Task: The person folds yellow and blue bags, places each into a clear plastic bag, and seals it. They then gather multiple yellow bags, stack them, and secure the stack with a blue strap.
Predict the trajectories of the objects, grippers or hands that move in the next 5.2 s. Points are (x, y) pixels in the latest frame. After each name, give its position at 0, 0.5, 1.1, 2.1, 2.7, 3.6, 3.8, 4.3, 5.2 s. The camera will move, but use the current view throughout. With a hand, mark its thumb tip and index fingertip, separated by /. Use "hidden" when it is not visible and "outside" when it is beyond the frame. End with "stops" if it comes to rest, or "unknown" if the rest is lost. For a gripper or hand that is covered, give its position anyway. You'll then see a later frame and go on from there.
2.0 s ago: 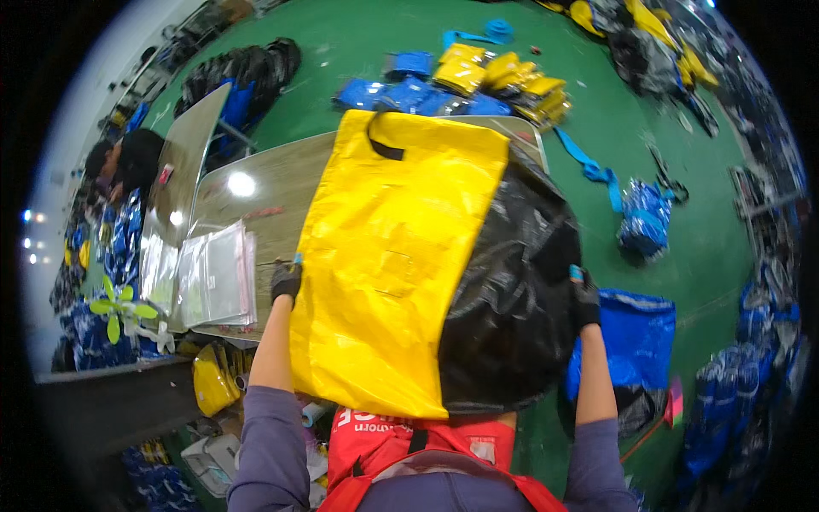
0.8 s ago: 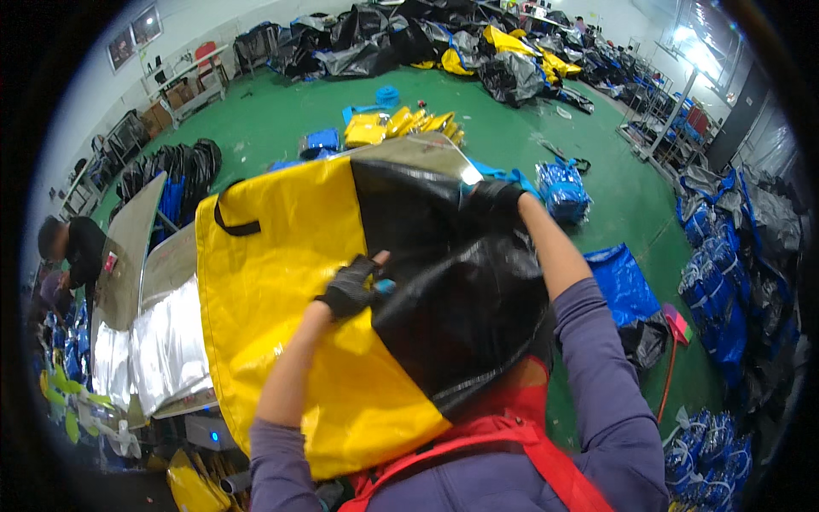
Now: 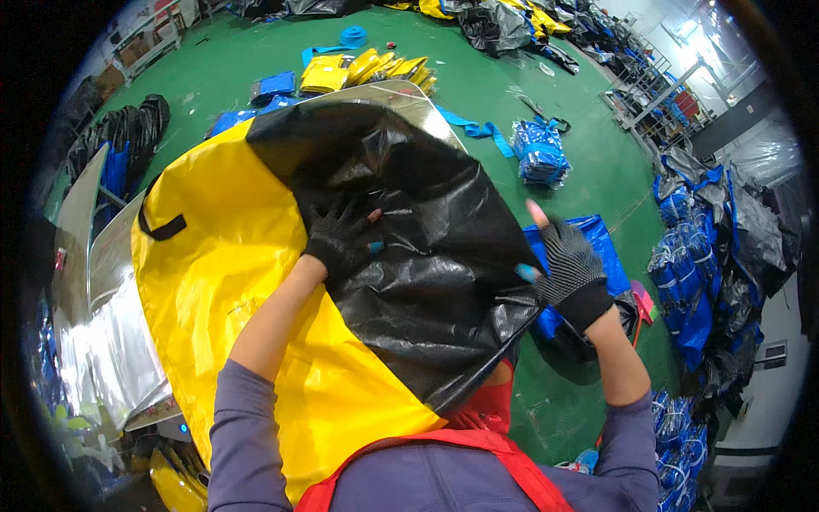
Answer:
yellow and black bag: (326, 288) (309, 288) (305, 274) (304, 317) (320, 313) (335, 266) (313, 275) (318, 269) (356, 270)
left hand: (376, 247)/(379, 210) (227, 444)/(212, 439) (423, 367)/(441, 328) (125, 311)/(121, 296) (325, 286)/(321, 244) (408, 290)/(418, 256) (339, 305)/(355, 282) (199, 390)/(193, 379) (376, 263)/(392, 232)
right hand: (515, 261)/(510, 232) (407, 228)/(403, 192) (364, 189)/(340, 161) (401, 264)/(378, 267) (409, 230)/(414, 191) (436, 257)/(423, 244) (405, 235)/(408, 229) (431, 229)/(438, 225) (449, 289)/(427, 258)

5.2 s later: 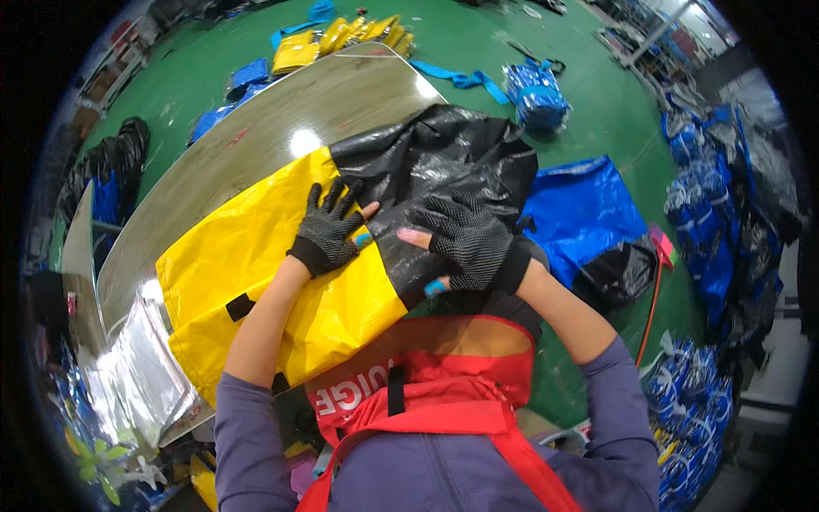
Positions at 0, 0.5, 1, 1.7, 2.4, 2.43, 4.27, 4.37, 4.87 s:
left hand: (365, 237)/(376, 203) (378, 275)/(379, 234) (188, 367)/(183, 336) (291, 303)/(266, 271) (436, 227)/(417, 183) (434, 226)/(415, 182) (372, 253)/(358, 198) (386, 234)/(379, 182) (370, 239)/(353, 194)
right hand: (445, 255)/(415, 225) (409, 185)/(425, 174) (417, 163)/(433, 160) (426, 168)/(433, 161) (501, 165)/(495, 156) (485, 170)/(479, 155) (338, 320)/(317, 288) (343, 321)/(323, 295) (367, 236)/(364, 184)

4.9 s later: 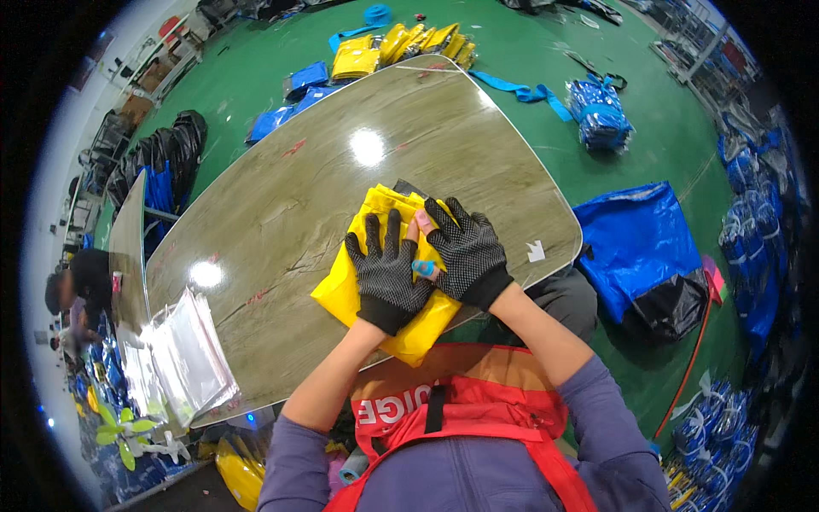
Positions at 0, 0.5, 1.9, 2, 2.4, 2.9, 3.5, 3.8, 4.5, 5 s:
yellow and black bag: (394, 271) (451, 313) (471, 226) (473, 231) (499, 249) (471, 330) (440, 354) (410, 366) (379, 402) (384, 398)
clear plastic bag: (189, 356) (189, 356) (289, 334) (298, 318) (285, 314) (304, 305) (311, 306) (307, 308) (313, 318) (336, 285)
left hand: (429, 267)/(414, 220) (392, 277)/(398, 251) (367, 341)/(364, 327) (374, 353)/(375, 336) (340, 314)/(323, 278) (364, 334)/(355, 316) (349, 326)/(347, 324) (341, 328)/(340, 324) (330, 371)/(325, 359) (331, 377)/(320, 358)
right hand: (426, 267)/(426, 214) (490, 271)/(482, 250) (533, 239)/(517, 231) (540, 242)/(523, 232) (560, 266)/(547, 246) (528, 323)/(517, 289) (499, 346)/(487, 315) (455, 372)/(453, 337) (388, 328)/(393, 326) (423, 338)/(421, 336)

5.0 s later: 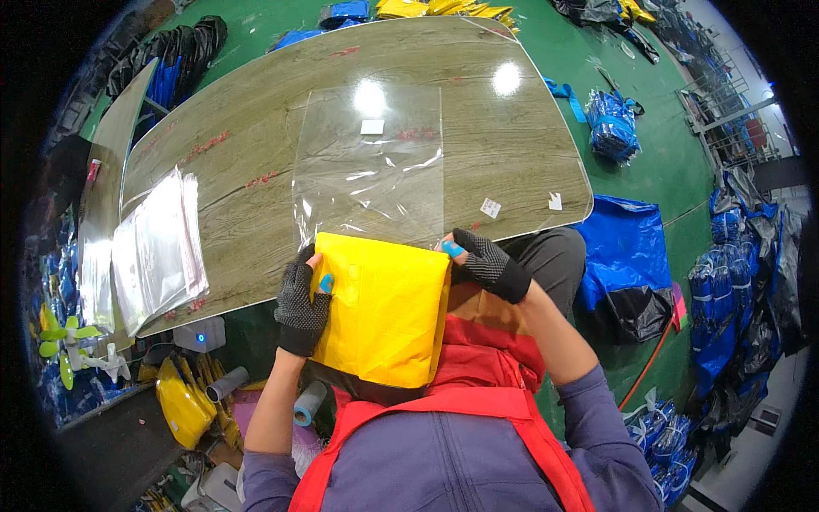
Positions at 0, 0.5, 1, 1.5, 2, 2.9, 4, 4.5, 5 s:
yellow and black bag: (380, 315) (379, 315) (383, 323) (381, 326) (387, 325) (398, 319) (411, 319) stops
clear plastic bag: (371, 173) (366, 167) (348, 180) (365, 180) (374, 181) (395, 185) (404, 184) (396, 210) (410, 246)
left hand: (326, 281)/(319, 257) (318, 254)/(295, 244) (321, 283)/(318, 281) (317, 280)/(319, 275) (323, 276)/(324, 260) (356, 316)/(353, 299) (332, 290)/(334, 280) (346, 308)/(340, 297) (382, 370)/(365, 339)
right hand: (444, 251)/(435, 253) (436, 240)/(448, 243) (444, 253)/(448, 250) (438, 274)/(440, 264) (454, 272)/(450, 269) (443, 279)/(444, 282) (465, 291)/(457, 277) (458, 320)/(460, 297) (456, 353)/(452, 342)

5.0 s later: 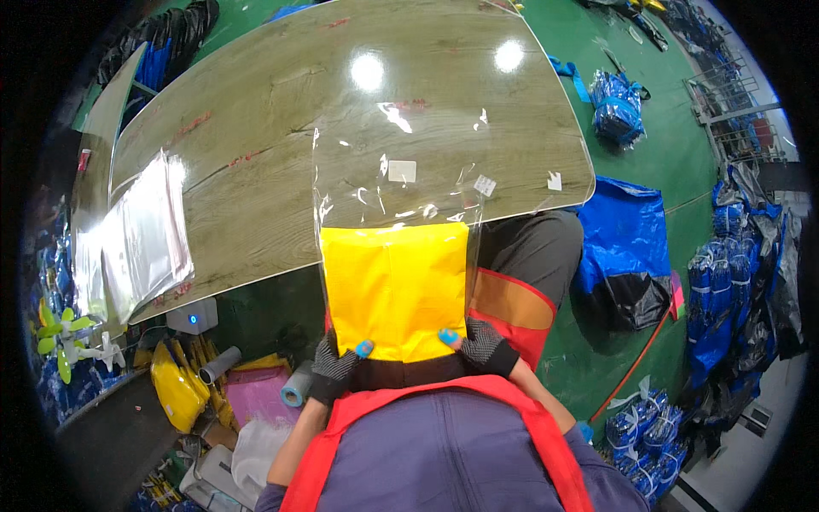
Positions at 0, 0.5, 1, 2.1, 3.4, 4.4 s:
yellow and black bag: (397, 303) (387, 311) (385, 307) (383, 232) (425, 246) (374, 294)
clear plastic bag: (399, 224) (378, 261) (375, 270) (382, 237) (434, 219) (372, 269)
left hand: (369, 354)/(353, 320) (372, 379)/(366, 339) (360, 358)/(355, 313) (306, 254)/(285, 184) (368, 179)/(380, 115) (319, 215)/(322, 218)
right hand: (445, 337)/(443, 324) (441, 366)/(435, 320) (436, 337)/(423, 287) (487, 159)/(455, 141) (445, 70)/(413, 79) (405, 202)/(408, 202)

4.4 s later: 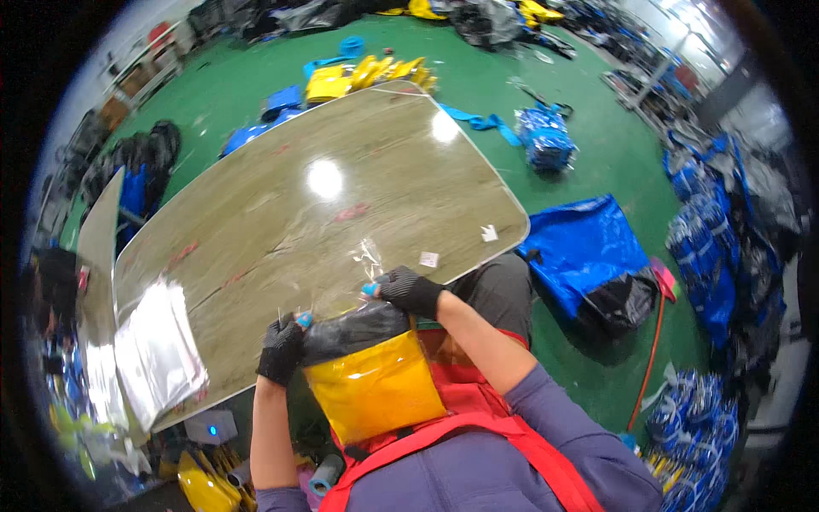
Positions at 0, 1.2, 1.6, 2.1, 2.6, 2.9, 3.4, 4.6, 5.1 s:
yellow and black bag: (367, 375) (371, 355) (370, 356) (364, 359) (363, 355) (356, 109) (338, 91) stops
clear plastic bag: (361, 355) (362, 337) (364, 343) (363, 354) (360, 351) (353, 110) (338, 91) stops
blue and black bag: (591, 260) (591, 260) (591, 260) (591, 260) (591, 260) (591, 260) (609, 249) (344, 294) (338, 272)
left hand: (303, 317)/(308, 320) (278, 272)/(281, 258) (259, 279)/(269, 274) (280, 366)/(287, 359) (312, 321)/(321, 309) (298, 96)/(317, 95) (335, 127)/(350, 129) (198, 333)/(202, 339) (191, 239)/(186, 248)
right hand: (370, 291)/(373, 291) (285, 257)/(288, 248) (457, 124)/(452, 121) (432, 309)/(409, 303) (518, 259)/(522, 246) (521, 290)/(548, 274) (587, 253)/(590, 246) (502, 187)/(508, 182) (470, 146)/(478, 145)

